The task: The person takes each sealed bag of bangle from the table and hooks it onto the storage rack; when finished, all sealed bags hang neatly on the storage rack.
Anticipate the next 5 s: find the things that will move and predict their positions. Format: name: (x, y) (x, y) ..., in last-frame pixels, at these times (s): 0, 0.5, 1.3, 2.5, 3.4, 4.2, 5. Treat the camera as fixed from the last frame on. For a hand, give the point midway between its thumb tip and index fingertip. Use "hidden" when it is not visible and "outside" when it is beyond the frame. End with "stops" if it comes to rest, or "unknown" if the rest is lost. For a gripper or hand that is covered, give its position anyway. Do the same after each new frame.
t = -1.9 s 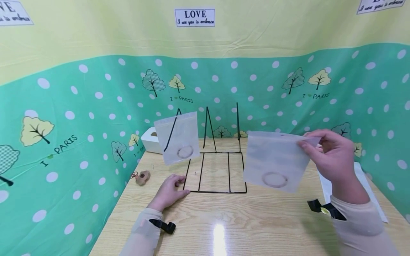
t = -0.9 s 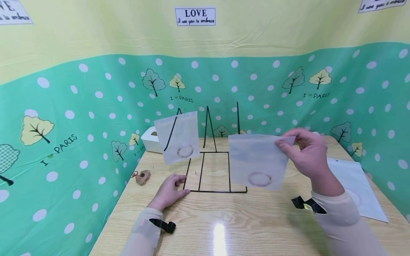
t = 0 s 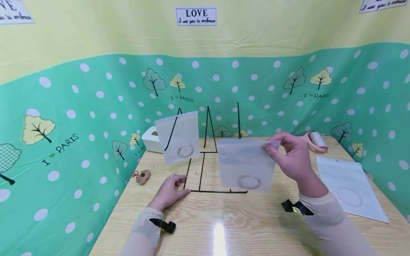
translucent sealed bag with dark bangle: (247, 165) (240, 168) (223, 172) (209, 170) (207, 168) (208, 164) (207, 154)
left hand: (185, 185) (189, 181) (198, 186) (189, 184) (187, 182) (187, 180) (185, 168)
right hand: (267, 147) (259, 152) (240, 156) (223, 155) (220, 150) (224, 152) (225, 143)

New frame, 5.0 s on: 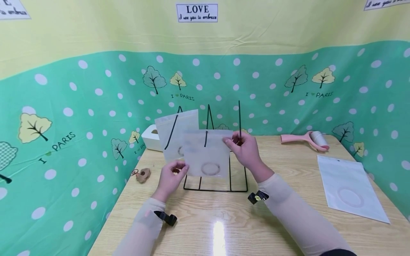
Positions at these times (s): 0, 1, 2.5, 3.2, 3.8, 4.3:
translucent sealed bag with dark bangle: (207, 154) (207, 142) (208, 135) stops
left hand: (185, 167) (187, 154) (188, 147) (188, 147) (187, 149) (186, 152)
right hand: (226, 142) (224, 128) (223, 119) (224, 121) (226, 125) (236, 129)

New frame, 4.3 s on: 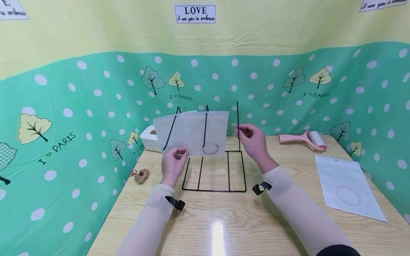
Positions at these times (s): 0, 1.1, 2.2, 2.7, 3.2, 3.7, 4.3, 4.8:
left hand: (185, 152) (184, 172) (187, 181) stops
right hand: (234, 129) (279, 127) (310, 121) (329, 125) (344, 134) (345, 143) (344, 153) (346, 159)

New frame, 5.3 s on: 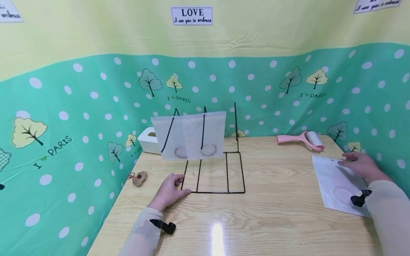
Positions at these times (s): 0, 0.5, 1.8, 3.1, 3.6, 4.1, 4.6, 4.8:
translucent sealed bag with pale pink bangle: (342, 186) (338, 192) (323, 184) (318, 159) hidden hidden hidden hidden
right hand: (343, 160) (340, 167) (330, 152) (337, 134) (338, 135) (336, 137) (328, 138) (325, 138)

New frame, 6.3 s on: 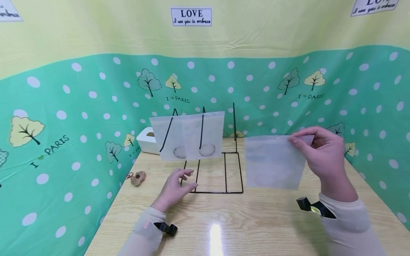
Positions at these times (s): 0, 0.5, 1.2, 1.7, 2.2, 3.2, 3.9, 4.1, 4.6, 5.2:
translucent sealed bag with pale pink bangle: (275, 161) (264, 165) (248, 166) (238, 167) (235, 166) (233, 155) (231, 146) (231, 144) (231, 139) (230, 135)
left hand: (193, 179) (205, 183) (219, 185) (218, 188) (212, 185) (207, 172) (208, 162) (208, 160) (209, 155) (211, 152)
right hand: (294, 138) (281, 141) (261, 143) (251, 144) (249, 143) (247, 134) (243, 123) (243, 120) (242, 115) (242, 111)

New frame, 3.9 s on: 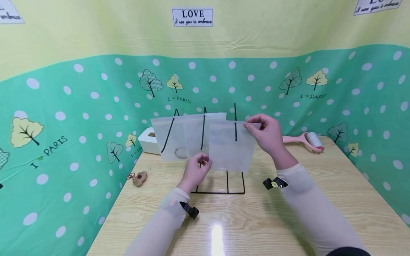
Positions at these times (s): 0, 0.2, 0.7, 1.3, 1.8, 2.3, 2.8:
translucent sealed bag with pale pink bangle: (233, 146) (232, 144) (232, 139) (231, 135) (232, 135) (232, 134) hidden
left hand: (209, 162) (209, 160) (210, 156) (212, 152) stops
right hand: (244, 123) (244, 120) (244, 115) (243, 111) (244, 110) (248, 110) unknown

